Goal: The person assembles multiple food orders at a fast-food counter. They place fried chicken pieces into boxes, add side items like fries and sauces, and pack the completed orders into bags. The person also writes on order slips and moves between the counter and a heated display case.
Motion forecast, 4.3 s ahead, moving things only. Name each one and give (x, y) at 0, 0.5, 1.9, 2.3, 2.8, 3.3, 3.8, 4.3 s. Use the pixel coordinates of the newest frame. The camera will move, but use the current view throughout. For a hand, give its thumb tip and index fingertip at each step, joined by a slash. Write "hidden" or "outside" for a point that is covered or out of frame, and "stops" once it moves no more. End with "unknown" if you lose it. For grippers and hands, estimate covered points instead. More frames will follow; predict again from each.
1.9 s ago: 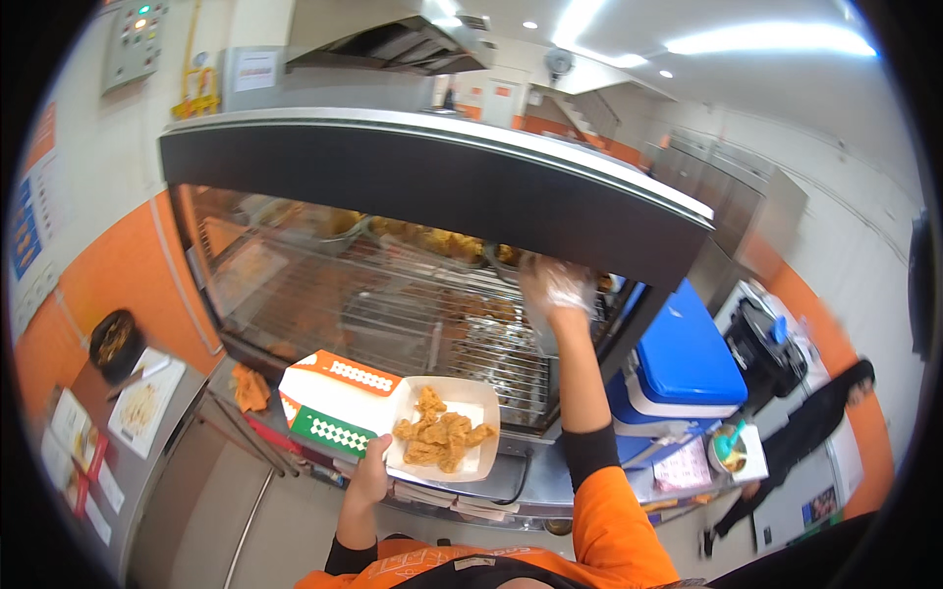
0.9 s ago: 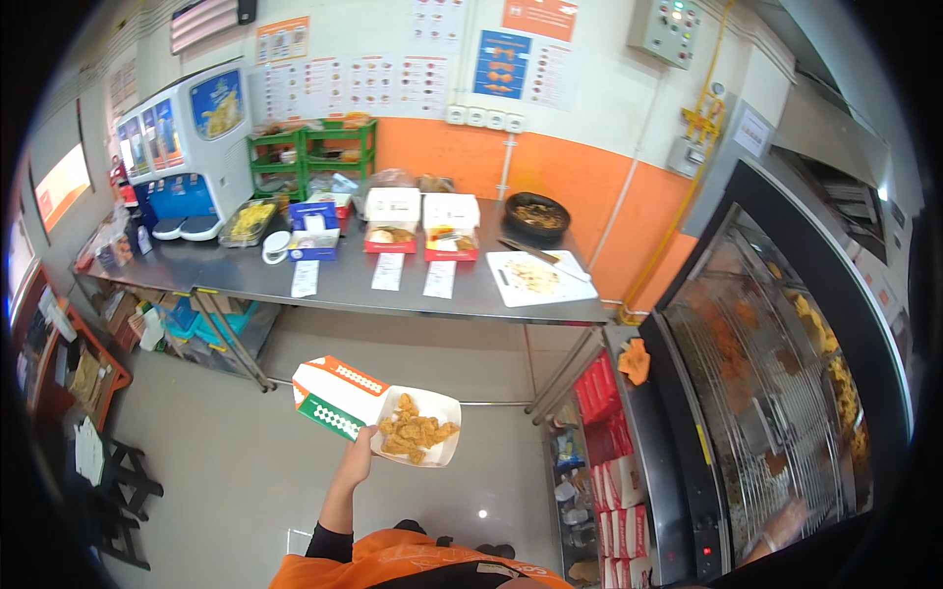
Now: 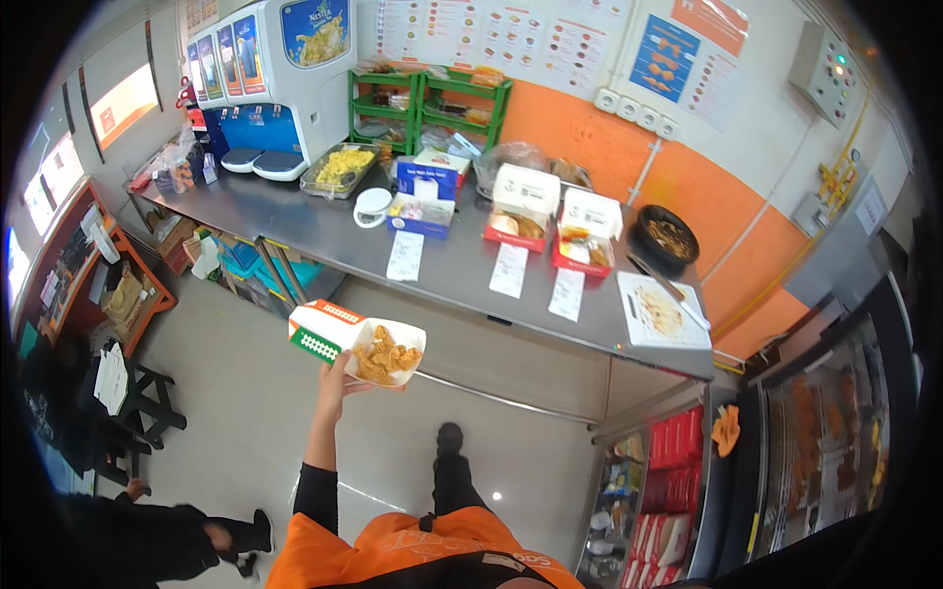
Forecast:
white, orange and green clamshell chicken box: (359, 345) (355, 185) (371, 150) (371, 150) (384, 176) (374, 187) stops
black pen: hidden hidden hidden hidden hidden (468, 211) (452, 251) (410, 262)
clear plastic glove: (637, 517) (557, 439) (431, 208) (463, 135) (439, 177) stops
left hand: (345, 350)/(352, 347) (344, 195)/(343, 200) (399, 181)/(422, 185) (433, 115)/(452, 124) (406, 158)/(403, 150) (391, 272)/(397, 256) (395, 279)/(398, 255) (396, 278)/(397, 253)
right hand: (600, 525)/(594, 521) (539, 432)/(537, 434) (404, 150)/(433, 148) (385, 189)/(395, 180) (466, 221)/(467, 213) (468, 227)/(468, 224) (458, 250)/(457, 253) (414, 261)/(414, 262)

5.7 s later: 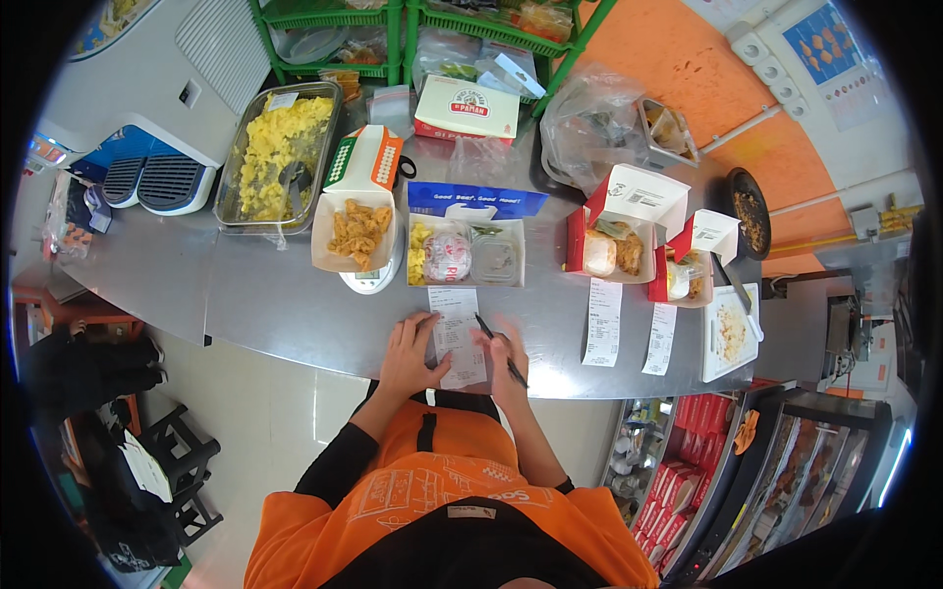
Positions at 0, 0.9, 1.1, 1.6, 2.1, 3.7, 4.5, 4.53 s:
black pen: (501, 350) (493, 331) (492, 331) (493, 339) (494, 339) (491, 348) (575, 358) (593, 358)
left hand: (446, 356)/(437, 316) (443, 351)/(435, 316) (442, 352)/(435, 315) (442, 352)/(435, 314) (442, 353)/(435, 314) (442, 354)/(435, 314) (456, 362)/(455, 329) (467, 365)/(467, 335)
right hand: (487, 340)/(491, 324) (470, 325)/(470, 323) (468, 325)/(467, 322) (469, 334)/(469, 332) (468, 336)/(469, 334) (467, 341)/(467, 340) (558, 345)/(554, 344) (579, 345)/(572, 344)

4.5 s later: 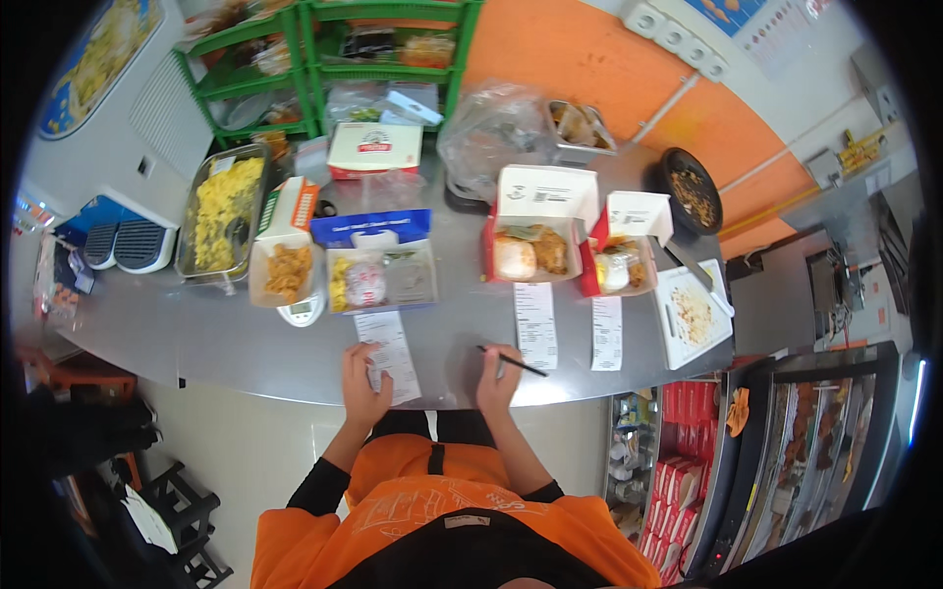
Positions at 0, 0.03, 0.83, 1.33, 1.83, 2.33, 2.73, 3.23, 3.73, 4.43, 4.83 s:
black pen: (511, 361) (532, 359) (564, 331) (575, 334) (570, 336) (572, 337) (572, 341) (643, 339) stops
left hand: (393, 377)/(386, 345) (403, 379)/(397, 349) (521, 349)/(516, 321) (520, 352)/(514, 321) (522, 351)/(514, 320) (522, 351)/(514, 320) (520, 350)/(513, 321) (594, 357)/(595, 331) (590, 356)/(586, 327) stops
right hand: (491, 350)/(488, 350) (513, 348)/(508, 349) (533, 331)/(535, 328) (545, 333)/(543, 332) (539, 336)/(539, 334) (542, 338)/(541, 336) (541, 341)/(540, 339) (617, 338)/(614, 339) (605, 338)/(604, 337) (604, 342)/(603, 341) (609, 344)/(607, 346)

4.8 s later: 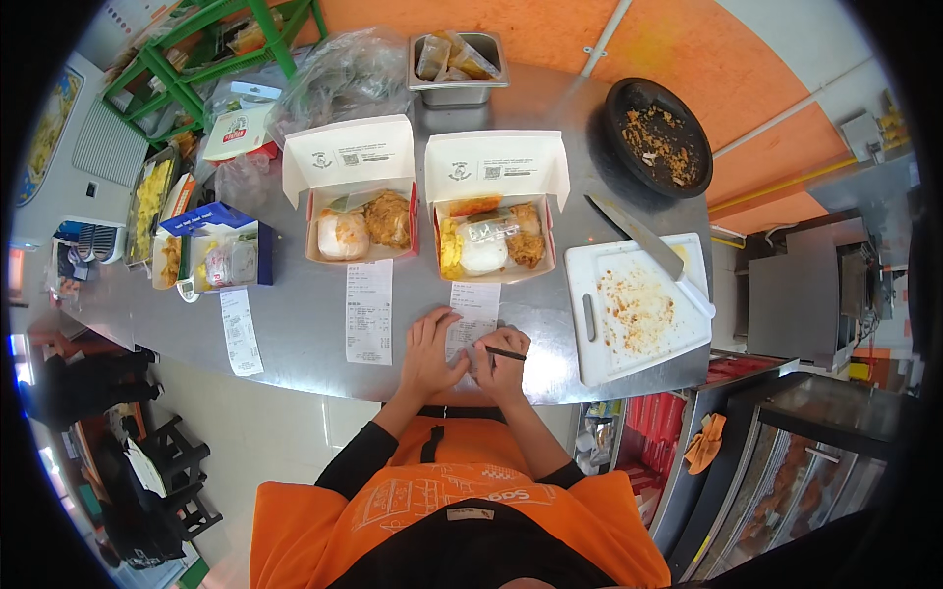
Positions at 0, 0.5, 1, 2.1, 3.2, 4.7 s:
white, orange and green clamshell chicken box: (171, 243) (171, 243) (176, 240) (170, 300) (169, 316) (156, 308)
black pen: (501, 352) (520, 311) (496, 318) stops
left hand: (462, 353)/(456, 317) (310, 340)/(289, 317) (173, 274)/(172, 276) (165, 284)/(154, 275) (172, 326)/(190, 322) (177, 338)/(164, 312)
right hand: (482, 343)/(482, 345) (511, 324)/(525, 334) (188, 285)/(201, 273) (169, 272)/(191, 245) (191, 328)/(213, 321) (183, 327)/(207, 314)

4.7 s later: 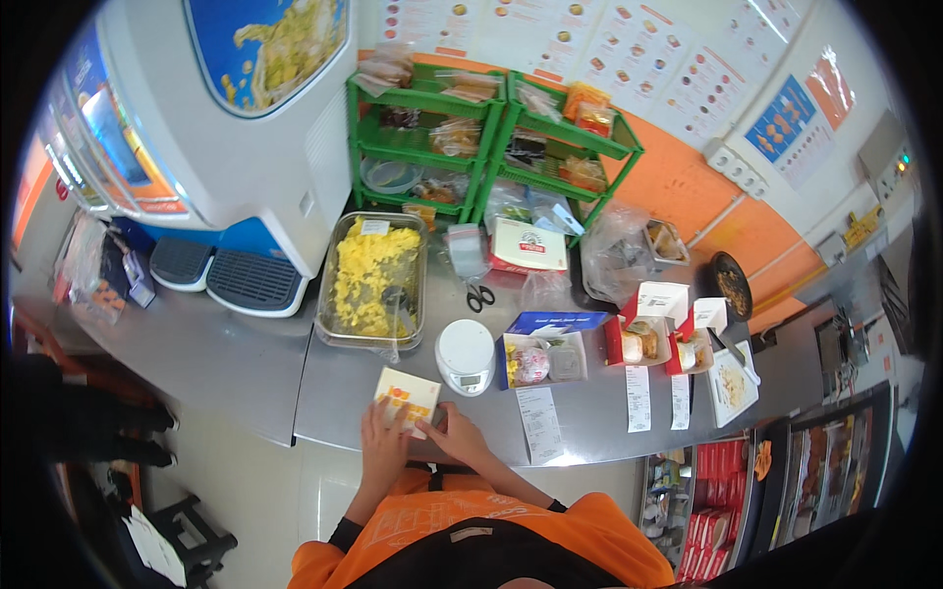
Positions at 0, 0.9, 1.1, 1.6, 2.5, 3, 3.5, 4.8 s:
white, orange and green clamshell chicken box: (405, 399) (348, 380) stops
white paper order slip: (541, 424) (541, 424) (541, 424) (541, 424) (536, 418) (539, 426) (536, 428) (532, 404)
left hand: (408, 436)/(398, 405) (519, 338)/(517, 303) (502, 346)/(496, 318) (494, 336)/(515, 328) (531, 402)/(530, 385) (533, 398)/(533, 374) (532, 395)/(534, 372) (530, 398)/(501, 381)
right hand: (422, 424)/(444, 411) (587, 337)/(599, 311) (595, 356)/(600, 328) (579, 382)/(585, 359) (537, 376)/(538, 334) (542, 374)/(540, 335) (545, 372)/(540, 334) (538, 382)/(539, 331)

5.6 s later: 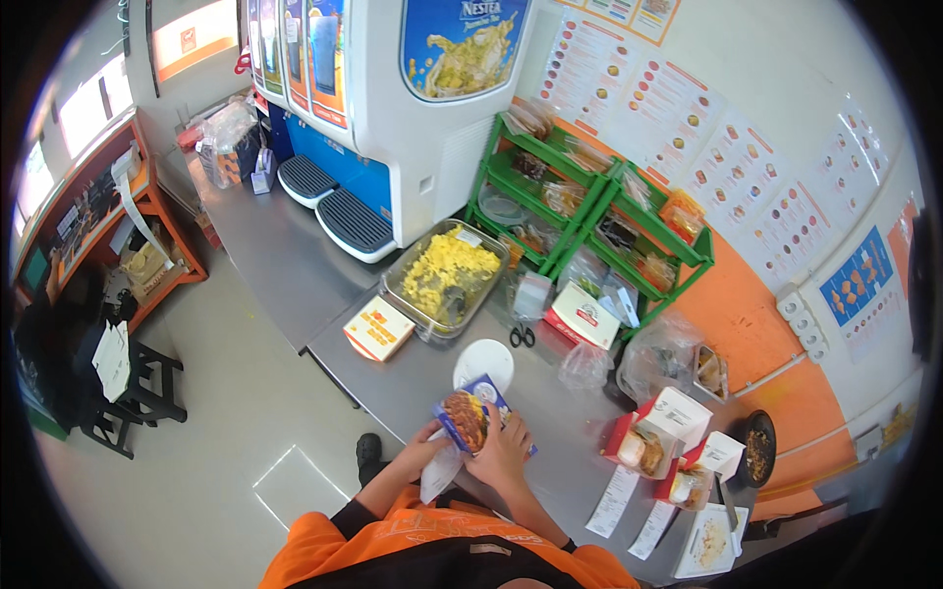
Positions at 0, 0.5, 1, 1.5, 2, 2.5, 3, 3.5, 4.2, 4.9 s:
white, orange and green clamshell chicken box: (379, 328) (379, 328) (384, 330) (323, 273) (301, 252) stops
blue meal box: (483, 421) (306, 275) (313, 279) stops
large red meal box: (656, 434) (656, 434) (656, 434) (656, 434) (656, 434) (657, 436) (633, 438) (622, 437) (606, 453) (607, 448)
white paper order slip: (441, 471) (281, 322) (284, 310) (283, 300) stops
left hand: (448, 440)/(445, 421) (283, 302)/(282, 287) (284, 300)/(274, 279) (287, 300)/(285, 273) (267, 269)/(251, 256) (624, 416)/(626, 386) (600, 392)/(612, 387) (589, 409)/(598, 397) (559, 461)/(573, 442) (552, 457)/(566, 446)
right hand: (467, 453)/(491, 405) (299, 299)/(302, 251) (375, 377)/(400, 330) (309, 301)/(338, 266) (325, 290)/(354, 257) (651, 470)/(653, 478) (659, 448)/(670, 438) (640, 447)/(642, 434) (594, 483)/(609, 456) (595, 483)/(611, 456)

